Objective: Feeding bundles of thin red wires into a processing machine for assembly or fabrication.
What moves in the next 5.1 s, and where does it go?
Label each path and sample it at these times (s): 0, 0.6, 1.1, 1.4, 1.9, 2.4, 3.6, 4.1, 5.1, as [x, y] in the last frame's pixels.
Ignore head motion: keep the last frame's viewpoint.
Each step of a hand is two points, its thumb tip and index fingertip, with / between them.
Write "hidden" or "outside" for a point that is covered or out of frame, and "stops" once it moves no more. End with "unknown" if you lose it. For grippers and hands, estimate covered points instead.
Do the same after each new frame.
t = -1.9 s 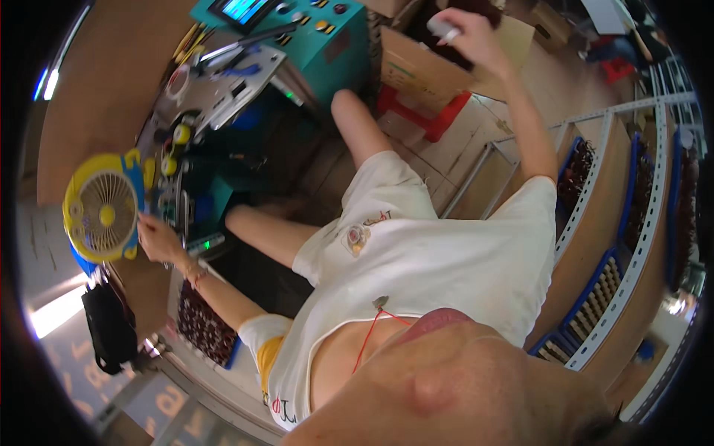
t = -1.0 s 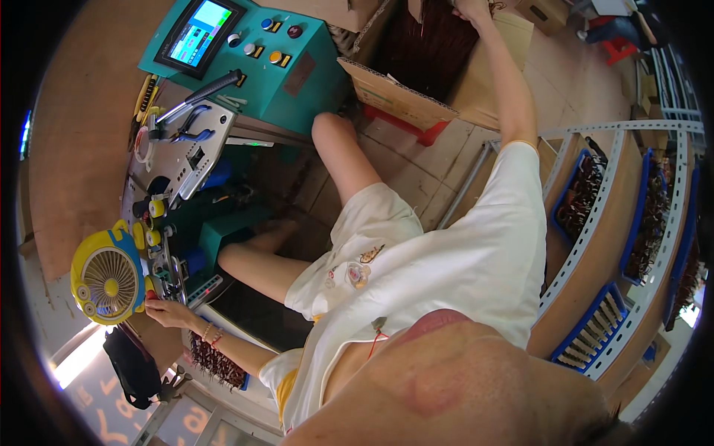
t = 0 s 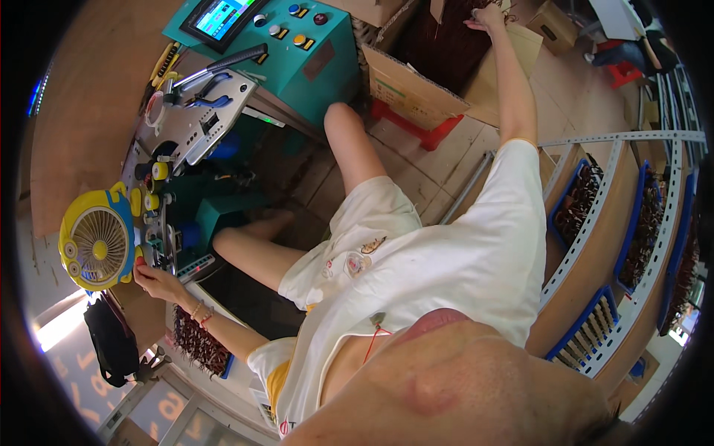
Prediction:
thin red wire with white tip: hidden hidden outside [166, 232] [186, 248] [187, 231] hidden [152, 176] [235, 208]
left hand: [140, 266]/[135, 264] [141, 261]/[135, 260] [145, 242]/[136, 241] [202, 244]/[209, 223] [205, 262]/[204, 242] [211, 244]/[211, 228] [129, 175]/[128, 169] [197, 170]/[191, 170] [197, 190]/[204, 186]

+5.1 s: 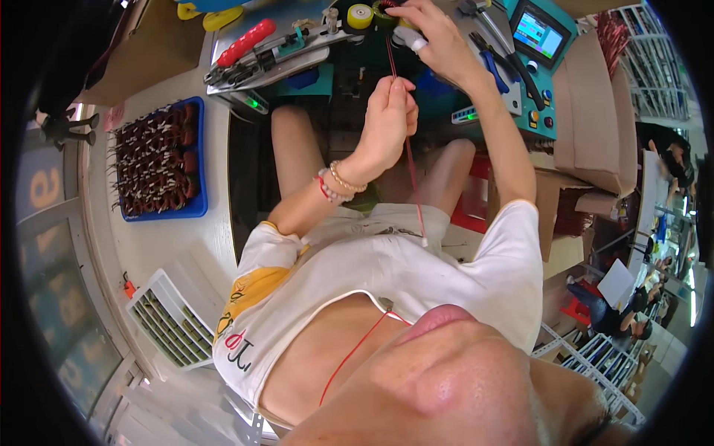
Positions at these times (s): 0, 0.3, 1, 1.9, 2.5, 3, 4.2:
thin red wire with white tip: [407, 139] [431, 144] outside outside outside outside [380, 8]
left hand: [402, 80]/[411, 88] [405, 88]/[415, 85] [394, 30]/[371, 9] [401, 31]/[376, 12] [388, 27]/[364, 4] [383, 30]/[362, 8] [388, 29]/[368, 4]
right hand: [411, 32]/[388, 9] [404, 63]/[399, 60] outside outside [372, 60]/[362, 60] [351, 37]/[347, 30] [366, 36]/[358, 29]

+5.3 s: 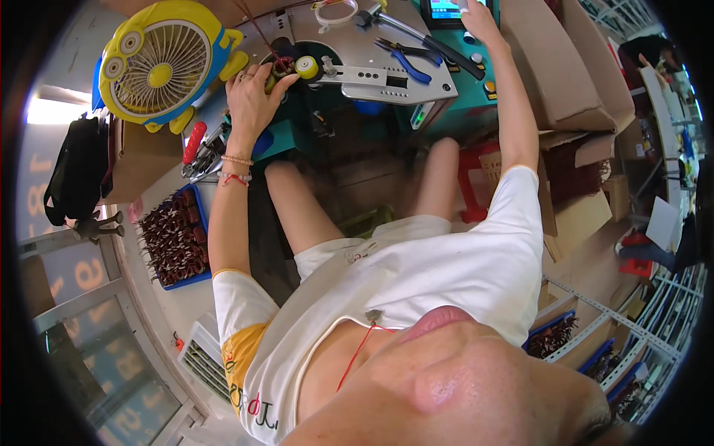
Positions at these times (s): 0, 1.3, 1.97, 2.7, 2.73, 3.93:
thin red wire with white tip: [259, 31] [259, 31] [323, 105] [346, 133] [349, 134] [305, 85]
left hand: [295, 77]/[272, 64] [299, 77]/[275, 67] [304, 73]/[281, 63] [319, 108]/[299, 94] [322, 106]/[303, 91] [331, 108]/[319, 87]
right hand: [468, 6]/outside [348, 110]/[337, 103] [257, 31]/[269, 21] [340, 105]/[308, 96] [338, 110]/[307, 102] [329, 115]/[301, 113]

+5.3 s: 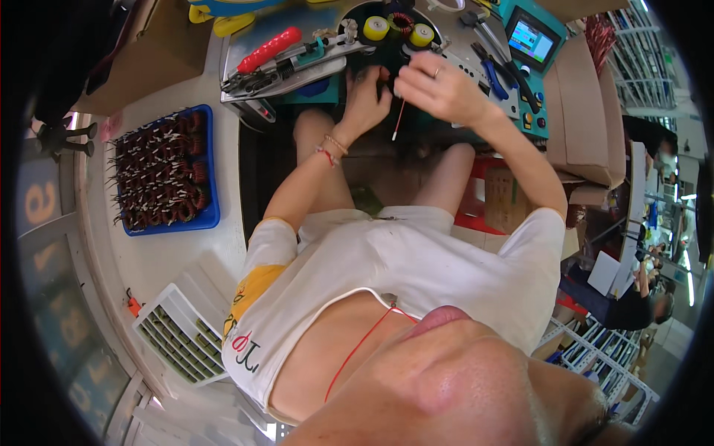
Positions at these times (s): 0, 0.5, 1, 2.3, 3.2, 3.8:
thin red wire with white tip: [403, 100] [392, 55] [393, 66] [404, 65] [413, 58] [404, 20]
left hand: [387, 88]/[385, 71] [395, 99]/[391, 89] [325, 15]/[298, 31] [403, 95]/[394, 80] [389, 84]/[382, 56] [402, 92]/[404, 74]
right hand: [413, 88]/[399, 79] [411, 19]/[399, 6] [407, 32]/[403, 14] [410, 5]/outside [419, 34]/[401, 16] [401, 3]/outside

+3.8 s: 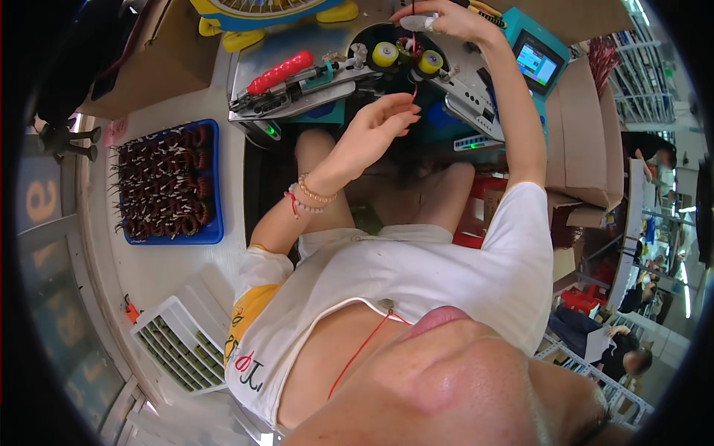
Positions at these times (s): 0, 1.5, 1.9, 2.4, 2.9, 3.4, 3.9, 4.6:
thin red wire with white tip: [414, 45] [406, 71] [412, 83] [403, 85] [392, 77] [405, 47] [403, 49] [396, 46]
left hand: [409, 117]/[411, 98] [407, 124]/[402, 99] [371, 112]/[379, 85] [399, 95]/[402, 73] [348, 199]/[357, 188] [333, 204]/[342, 195] [340, 208]/[350, 200] [347, 206]/[356, 204]
right hand: [411, 26]/[402, 21] [401, 29]/[398, 22] [441, 57]/[429, 39] [434, 117]/[418, 101] [399, 48]/[401, 36] [407, 30]/[393, 17] [377, 94]/[398, 59] [368, 80]/[379, 62]

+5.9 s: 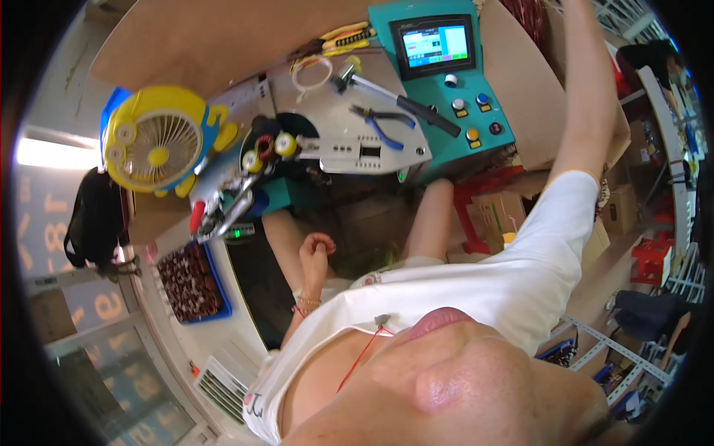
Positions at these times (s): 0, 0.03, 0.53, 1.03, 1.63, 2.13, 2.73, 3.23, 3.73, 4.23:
thin red wire with white tip: hidden hidden hidden hidden [278, 125] [283, 136] [344, 237] [267, 140] [254, 151] [296, 156]
left hand: [322, 243]/[328, 240] [324, 242]/[330, 240] [222, 121]/[215, 105] [228, 117]/[232, 106] [301, 152]/[299, 144] [319, 176]/[318, 171] [299, 217]/[312, 212] [288, 143]/[261, 138] [279, 142]/[254, 139] [306, 176]/[310, 171]

